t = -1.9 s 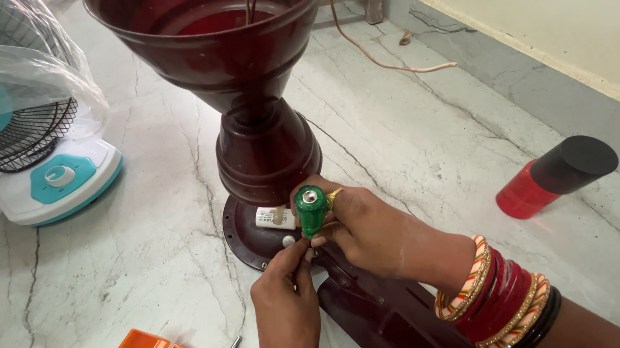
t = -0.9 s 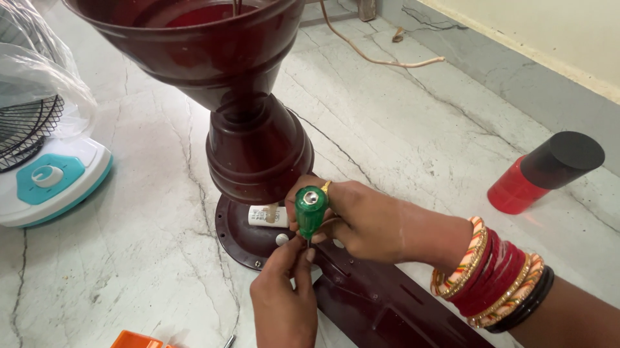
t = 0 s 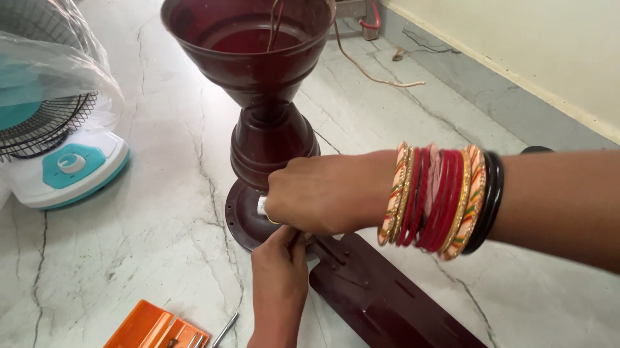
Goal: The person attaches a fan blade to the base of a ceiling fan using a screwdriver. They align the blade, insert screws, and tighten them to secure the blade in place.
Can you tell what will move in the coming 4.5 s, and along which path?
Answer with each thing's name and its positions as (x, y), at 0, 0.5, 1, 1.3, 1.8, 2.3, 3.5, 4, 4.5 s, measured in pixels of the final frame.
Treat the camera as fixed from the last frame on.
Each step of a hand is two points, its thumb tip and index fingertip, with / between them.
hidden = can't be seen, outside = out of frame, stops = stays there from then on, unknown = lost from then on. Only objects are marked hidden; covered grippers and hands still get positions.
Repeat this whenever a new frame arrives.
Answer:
green-handled screwdriver: hidden hidden (297, 209) (295, 215) (289, 200) (294, 211) (288, 209) (294, 221) (294, 219)
left hand: (304, 233)/(305, 229) (305, 226)/(305, 217) (301, 224)/(296, 207) (300, 222)/(298, 213) (293, 221)/(293, 206) (297, 223)/(295, 211) (294, 219)/(291, 208) (299, 226)/(299, 220) (303, 226)/(296, 220)
right hand: (303, 220)/(319, 214) (324, 212)/(333, 207) (299, 227)/(285, 192) (297, 207)/(304, 195) (306, 209)/(293, 186) (318, 214)/(279, 203) (296, 206)/(279, 180) (277, 206)/(317, 191) (292, 207)/(309, 201)

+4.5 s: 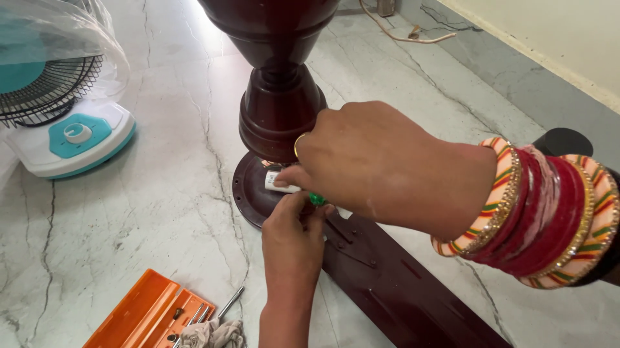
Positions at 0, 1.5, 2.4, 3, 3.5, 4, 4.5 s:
green-handled screwdriver: (317, 198) (304, 182) (319, 193) (316, 195) (315, 197) hidden hidden
left hand: (323, 208)/(315, 202) (309, 199)/(309, 187) (314, 202)/(314, 190) (319, 204)/(316, 195) (316, 205)/(315, 198) (317, 206)/(314, 198) (323, 205)/(318, 198)
right hand: (315, 185)/(333, 181) (335, 180)/(292, 164) (346, 178)/(332, 173) (338, 195)/(311, 191) (338, 197)/(315, 192) (331, 196)/(321, 193) (324, 192)/(343, 186)

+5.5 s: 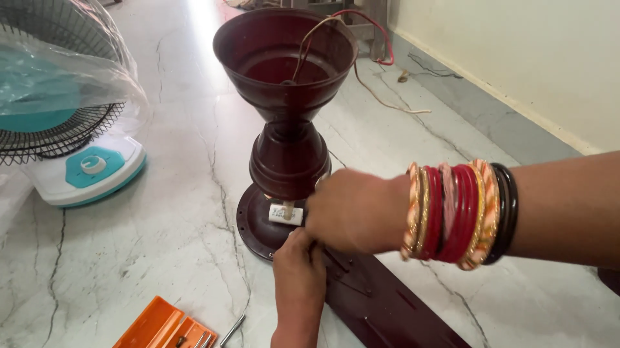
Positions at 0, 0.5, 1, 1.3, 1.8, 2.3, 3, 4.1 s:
green-handled screwdriver: hidden hidden (355, 231) (354, 233) (355, 200) (342, 207) (332, 210) hidden
left hand: (318, 239)/(320, 231) (323, 236)/(325, 224) (350, 245)/(340, 227) (361, 247)/(345, 227) (385, 250)/(331, 218) (388, 252)/(330, 222) (371, 245)/(333, 225) (315, 235)/(308, 232)
right hand: (339, 233)/(348, 227) (351, 226)/(362, 222) (366, 236)/(375, 227) (373, 227)/(368, 223) (356, 212)/(347, 206) (344, 216)/(344, 210) (341, 211)/(345, 209) (322, 225)/(322, 219)

